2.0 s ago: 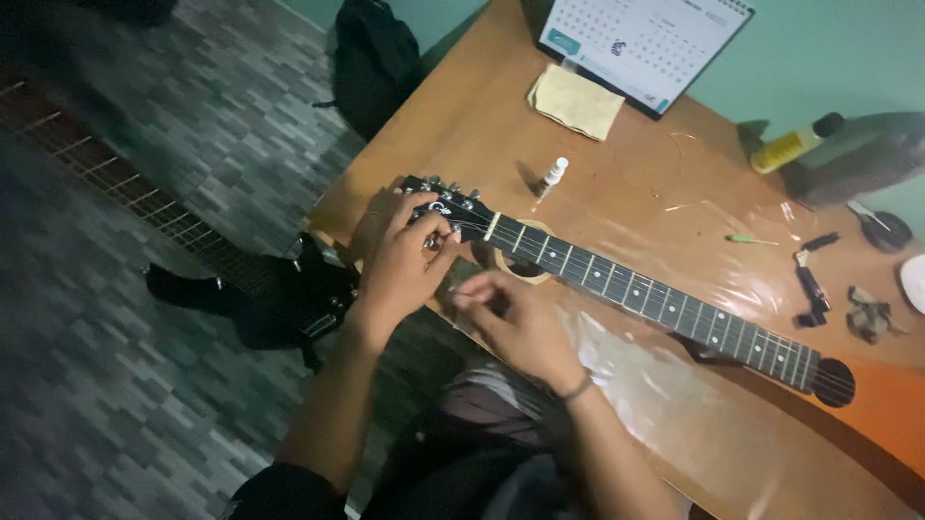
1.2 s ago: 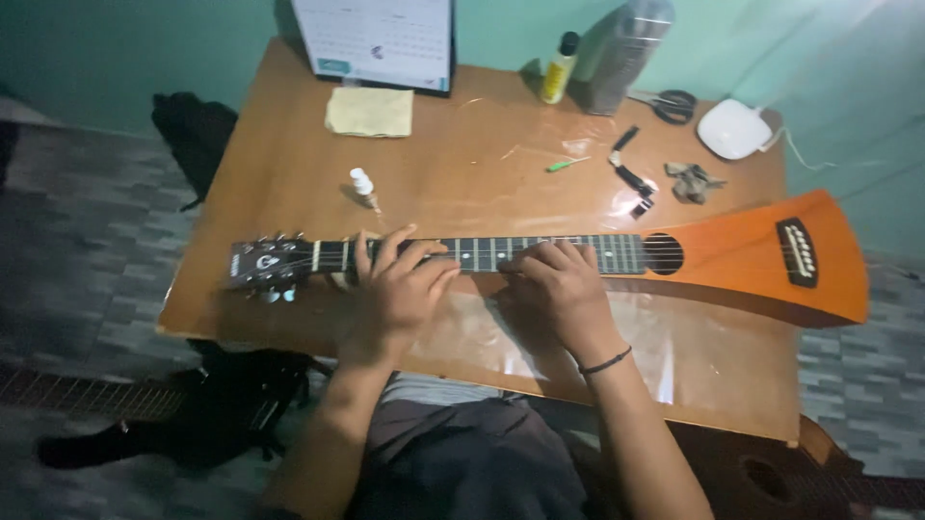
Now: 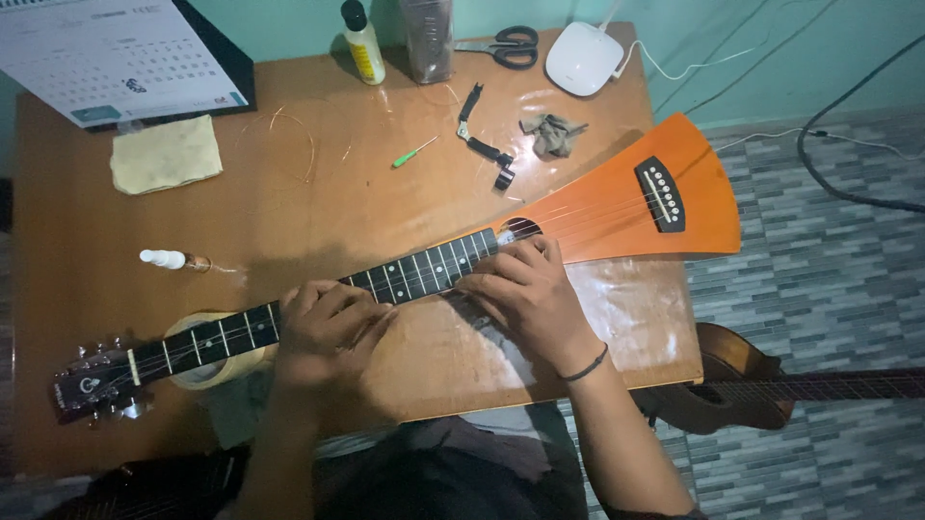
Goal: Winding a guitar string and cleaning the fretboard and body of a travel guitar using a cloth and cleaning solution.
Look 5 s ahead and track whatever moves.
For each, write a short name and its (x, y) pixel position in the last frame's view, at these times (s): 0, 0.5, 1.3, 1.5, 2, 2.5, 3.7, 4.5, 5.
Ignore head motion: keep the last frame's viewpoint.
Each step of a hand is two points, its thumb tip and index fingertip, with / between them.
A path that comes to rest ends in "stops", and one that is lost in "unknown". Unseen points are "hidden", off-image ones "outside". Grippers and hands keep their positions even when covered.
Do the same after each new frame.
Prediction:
guitar string: (428, 298) (380, 315) (254, 368) (229, 382) (186, 412) (213, 397) (201, 412) stops
chrome tuning peg: (130, 410) (130, 410) (130, 410) (130, 410) (132, 410) (134, 411) (152, 395) (165, 386) (158, 390)
left hand: (392, 303)/(385, 304) (366, 328)/(354, 322) (115, 418)/(52, 412) (97, 420)/(70, 417) (87, 416)/(57, 420) (96, 430)/(72, 446) (118, 421)/(129, 432) (138, 409)/(131, 411) (126, 416)/(128, 419)
right hand: (466, 288)/(462, 285) (420, 308)/(417, 305) (179, 369)/(189, 356) (140, 378)/(146, 367) (132, 397)/(137, 387) (129, 390)/(138, 378) (123, 397)/(118, 389) stops

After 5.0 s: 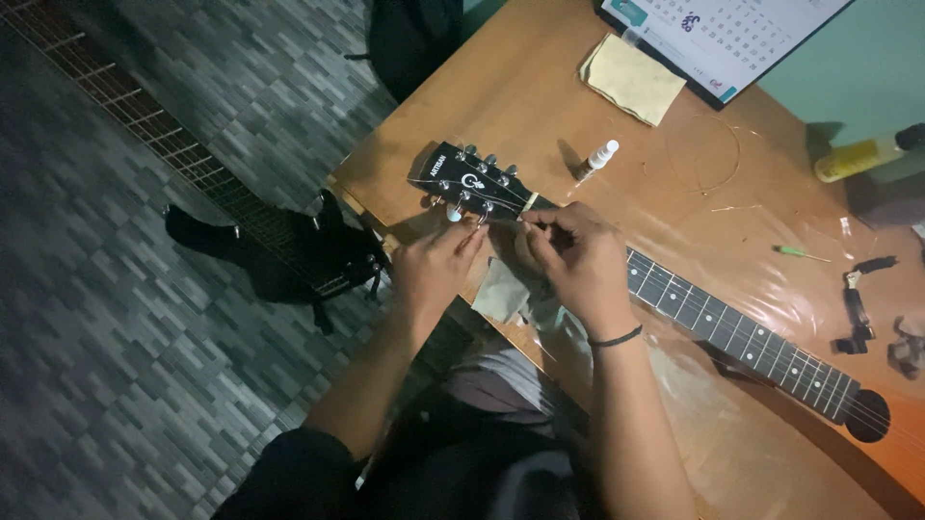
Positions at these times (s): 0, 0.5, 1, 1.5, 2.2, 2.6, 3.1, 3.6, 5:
left hand: (480, 227)/(477, 230) (486, 227)/(480, 230) (483, 233)/(474, 232) (482, 234)/(476, 232) (475, 220)/(481, 231) (478, 227)/(470, 240) (479, 232)/(468, 247) (482, 228)/(473, 237) (479, 228)/(477, 232)

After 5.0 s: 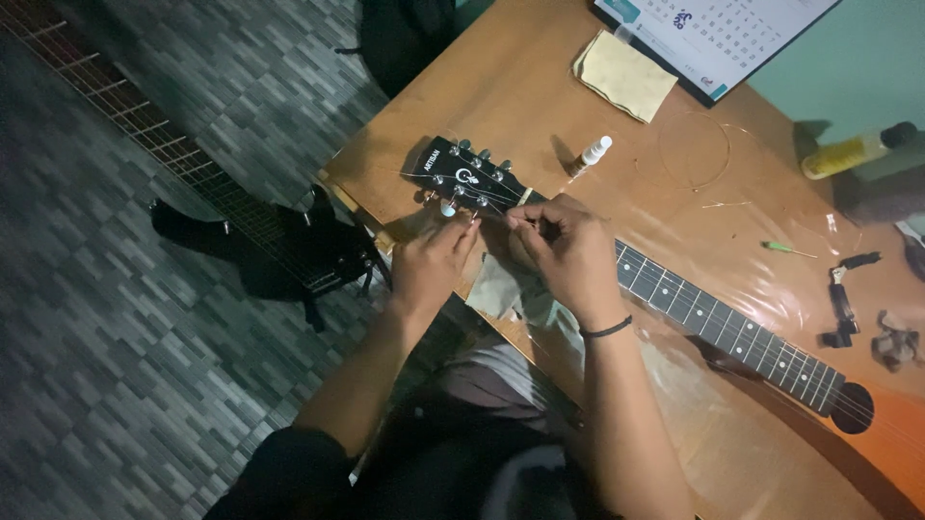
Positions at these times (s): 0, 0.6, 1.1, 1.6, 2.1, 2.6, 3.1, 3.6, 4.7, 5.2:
left hand: (473, 223)/(471, 227) (475, 207)/(467, 198) (471, 210)/(471, 205) (467, 222)/(460, 234) (476, 226)/(460, 225) (479, 226)/(467, 230) (470, 219)/(463, 232) (471, 224)/(474, 246) (470, 217)/(480, 230) (469, 216)/(476, 228)

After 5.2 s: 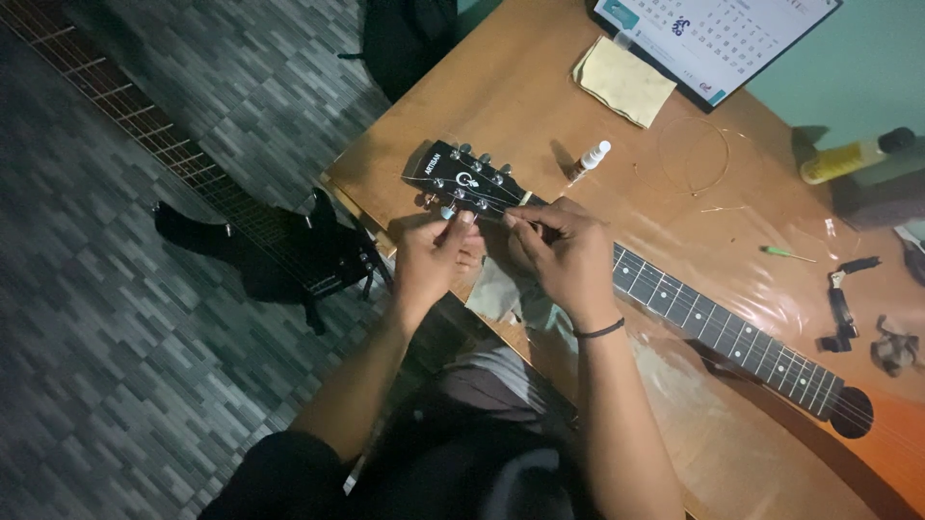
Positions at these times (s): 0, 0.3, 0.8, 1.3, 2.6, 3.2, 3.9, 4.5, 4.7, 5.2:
left hand: (469, 218)/(476, 230) (479, 232)/(467, 240) (477, 223)/(471, 219) (476, 231)/(471, 226) (473, 232)/(466, 224) (474, 232)/(467, 226) (475, 231)/(471, 232) (471, 209)/(469, 202) stops
right hand: (516, 219)/(509, 205) (515, 221)/(511, 206) (516, 219)/(509, 205) (515, 219)/(510, 206) (515, 226)/(518, 225) (508, 234)/(515, 238) (506, 234)/(502, 229) (498, 237)/(496, 221) (494, 226)/(490, 211) (501, 223)/(492, 210)

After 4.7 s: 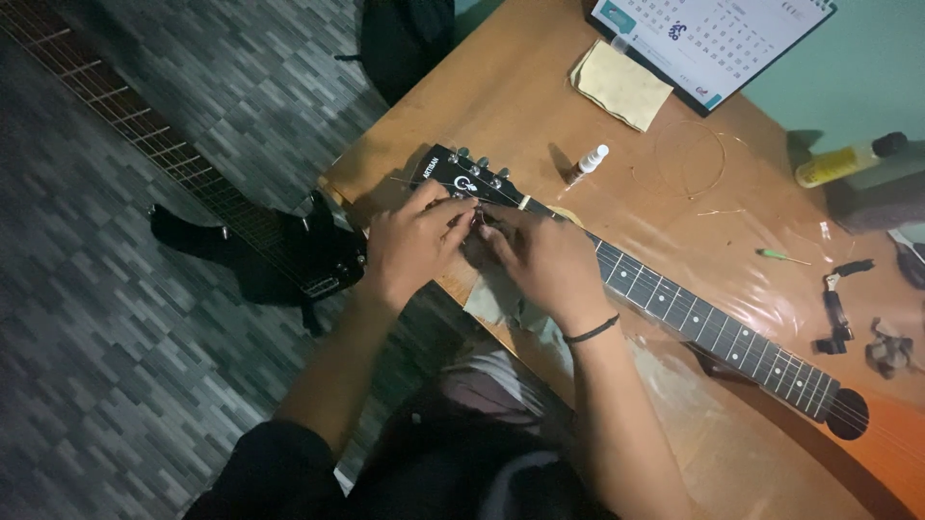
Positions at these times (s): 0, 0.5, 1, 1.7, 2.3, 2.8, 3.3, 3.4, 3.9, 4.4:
left hand: (469, 212)/(467, 207) (466, 218)/(466, 212) (462, 212)/(462, 213) (462, 217)/(465, 215) (460, 214)/(467, 212) (466, 228)/(458, 219) (463, 240)/(457, 246) (464, 240)/(460, 243) (473, 239)/(474, 256) (463, 238)/(461, 234)
right hand: (493, 230)/(489, 215) (500, 228)/(491, 214) (503, 226)/(490, 214) (501, 214)/(503, 212) (502, 199)/(508, 203) (500, 208)/(499, 203) (499, 206)/(498, 200) (501, 206)/(499, 201) (501, 213)/(498, 207) (491, 226)/(498, 223)

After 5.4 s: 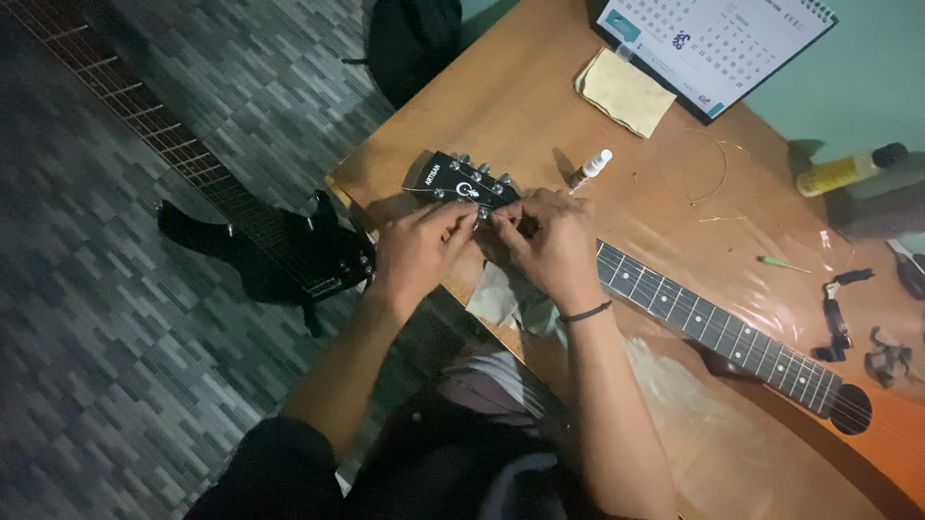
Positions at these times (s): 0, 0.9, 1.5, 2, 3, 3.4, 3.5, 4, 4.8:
left hand: (471, 217)/(473, 212) (458, 216)/(449, 220) (450, 215)/(447, 212) (462, 210)/(446, 213) stops
right hand: (496, 213)/(501, 212) (491, 217)/(495, 217) (529, 226)/(534, 224) (530, 227)/(536, 234) (530, 231)/(541, 230) (531, 241)/(540, 239) (518, 249)/(534, 261) (482, 233)/(470, 245) (469, 234)/(472, 244)

